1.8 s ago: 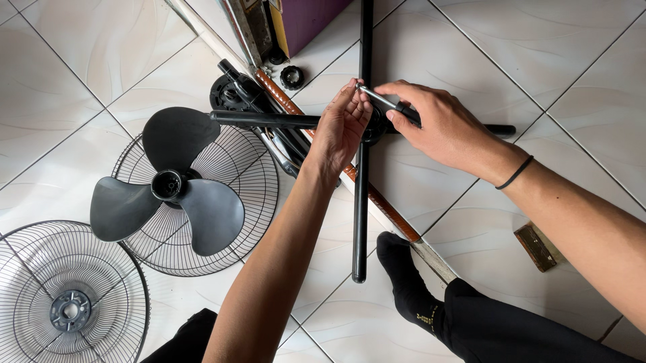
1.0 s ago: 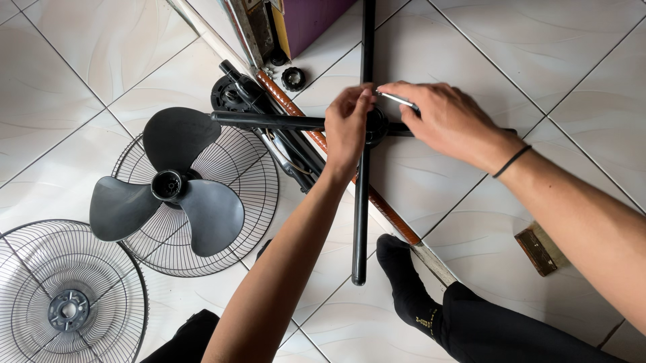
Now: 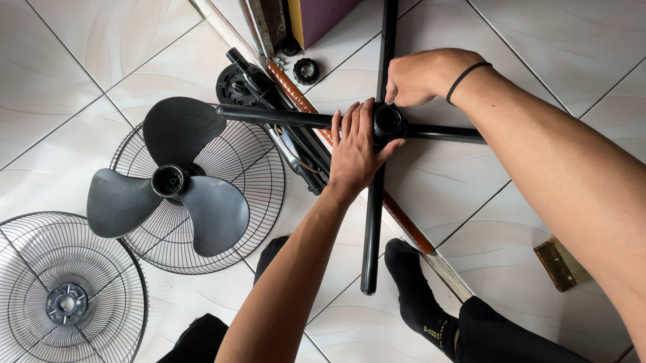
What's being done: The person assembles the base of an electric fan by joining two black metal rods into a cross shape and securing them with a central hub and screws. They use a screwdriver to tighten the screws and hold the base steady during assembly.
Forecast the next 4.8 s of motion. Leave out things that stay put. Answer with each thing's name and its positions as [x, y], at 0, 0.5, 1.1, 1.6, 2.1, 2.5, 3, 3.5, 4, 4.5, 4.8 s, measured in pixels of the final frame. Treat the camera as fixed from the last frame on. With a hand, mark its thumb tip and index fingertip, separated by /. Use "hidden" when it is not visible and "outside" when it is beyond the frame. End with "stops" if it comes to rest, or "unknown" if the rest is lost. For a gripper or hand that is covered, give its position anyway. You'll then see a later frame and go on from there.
black-handled screwdriver: hidden hidden hidden [398, 84] [400, 87] [417, 93] [415, 96] [403, 101] [406, 95] [404, 99] [396, 106]
left hand: [406, 143]/[368, 99] [406, 144]/[368, 99] [405, 143]/[368, 100] [404, 144]/[368, 100] [403, 142]/[365, 99] [355, 103]/[347, 93] [302, 73]/[297, 53] [298, 69]/[299, 60] [295, 72]/[296, 63] [294, 71]/[295, 63] [299, 57]/[299, 47]
right hand: [411, 98]/[390, 100] [410, 102]/[390, 103] [407, 104]/[407, 105] [401, 97]/[397, 72] [398, 85]/[413, 72] [413, 90]/[430, 89] [412, 103]/[421, 92] [402, 98]/[421, 92] [404, 100]/[416, 90] [401, 103]/[415, 93] [403, 104]/[424, 99]

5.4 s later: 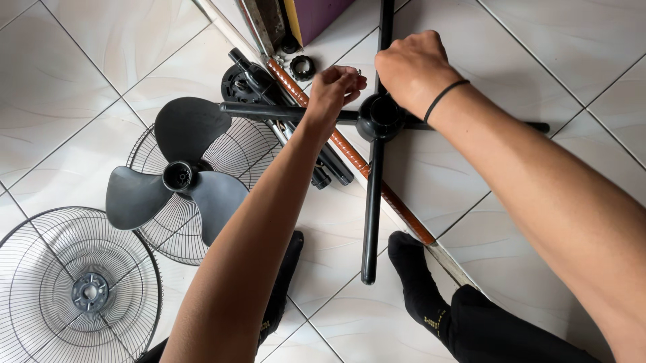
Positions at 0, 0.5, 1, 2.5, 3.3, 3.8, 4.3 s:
black-handled screwdriver: [407, 78] [422, 64] [443, 94] [438, 106] [423, 118] [430, 109] [426, 111]
small silver screw: [359, 75] [361, 84] [396, 75] [395, 80] [395, 96] [405, 102] [405, 107]
left hand: [351, 69]/[356, 75] [356, 83]/[363, 87] [387, 79]/[395, 74] [390, 72]/[397, 78] [394, 86]/[394, 97] [393, 123]/[372, 76] [389, 131]/[373, 80]
right hand: [403, 84]/[403, 82] [425, 71]/[425, 69] [440, 102]/[460, 33] [427, 112]/[412, 81] [414, 124]/[399, 87] [433, 116]/[407, 98] [433, 118]/[409, 107]

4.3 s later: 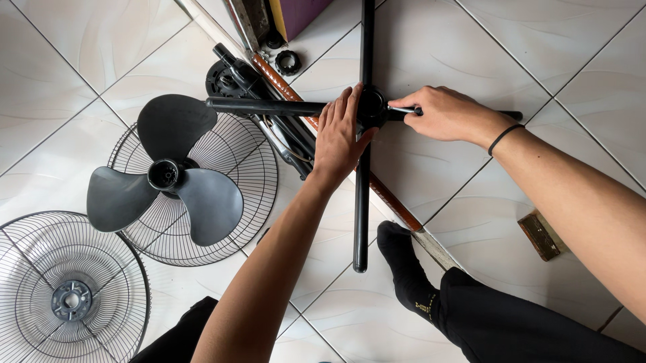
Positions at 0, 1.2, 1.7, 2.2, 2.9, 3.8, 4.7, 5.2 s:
black-handled screwdriver: [409, 110] [408, 100] [404, 79] [397, 86] [399, 93] [402, 91] [393, 99] [399, 101]
left hand: [374, 132]/[356, 82] [377, 132]/[357, 83] [376, 131]/[357, 83] [376, 131]/[356, 82] [376, 130]/[356, 81] [377, 129]/[355, 81] [345, 142]/[378, 75] [347, 146]/[378, 84]
right hand: [416, 117]/[392, 107] [411, 111]/[407, 87] [398, 90]/[404, 74] [383, 79]/[401, 77] [400, 89]/[419, 89] [399, 87]/[417, 88] [401, 104]/[408, 97] [398, 102]/[410, 98]

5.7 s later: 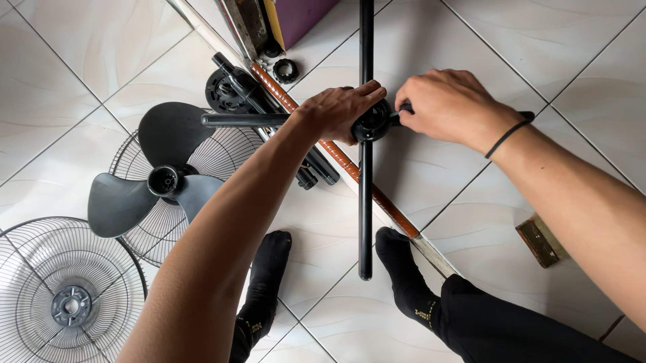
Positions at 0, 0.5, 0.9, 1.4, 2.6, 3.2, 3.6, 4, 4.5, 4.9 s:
black cross-shaped fan base with hub: [370, 119] [386, 132] [398, 174] [411, 187] [376, 167] [380, 161] [382, 157] [394, 132] [377, 138] [377, 122]
black-handled screwdriver: [402, 110] [510, 250] hidden hidden [519, 253] outside stops
left hand: [349, 144]/[381, 90] [367, 167]/[392, 93] [363, 197]/[425, 139] [370, 183]/[463, 175] [361, 147]/[424, 155] [365, 139]/[423, 151] [365, 137]/[426, 149] [387, 198]/[408, 94] [367, 178]/[372, 92] [359, 150]/[377, 76]
right hand: [407, 116]/[404, 112] [458, 150]/[454, 132] [528, 187]/[550, 168] [567, 197]/[545, 163] [472, 187]/[469, 187] [477, 170]/[487, 157] [433, 121]/[417, 101] [438, 109]/[441, 99] [433, 143]/[443, 94] [469, 195]/[487, 183]

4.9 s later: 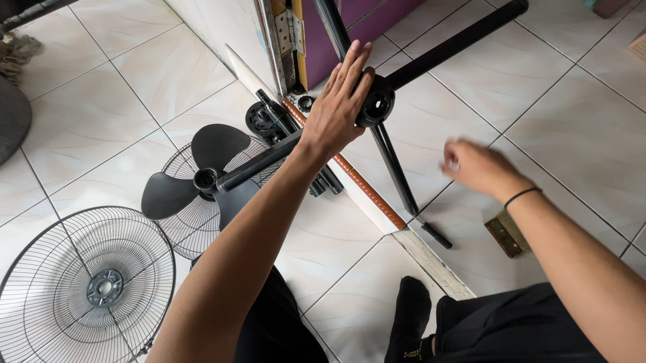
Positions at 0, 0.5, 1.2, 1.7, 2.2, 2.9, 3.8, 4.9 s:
black cross-shaped fan base with hub: [371, 101] [361, 101] [358, 103] [358, 94] stops
black-handled screwdriver: [432, 233] [437, 232] [442, 186] [448, 123] [386, 96] [475, 68] [456, 96] [457, 100]
small silver screw: hidden hidden hidden [400, 89] [378, 88] [388, 86] hidden hidden
left hand: [360, 124]/[370, 69] [354, 128]/[359, 71] [352, 134]/[354, 75] [349, 119]/[351, 65] [347, 111]/[355, 57] [355, 122]/[354, 61] stops
right hand: [440, 170]/[453, 162] [424, 232]/[426, 205] [425, 188]/[430, 181] [422, 116]/[424, 112] [397, 105]/[400, 92] [419, 73]/[429, 79] [412, 77]/[424, 87] [416, 81]/[423, 85]

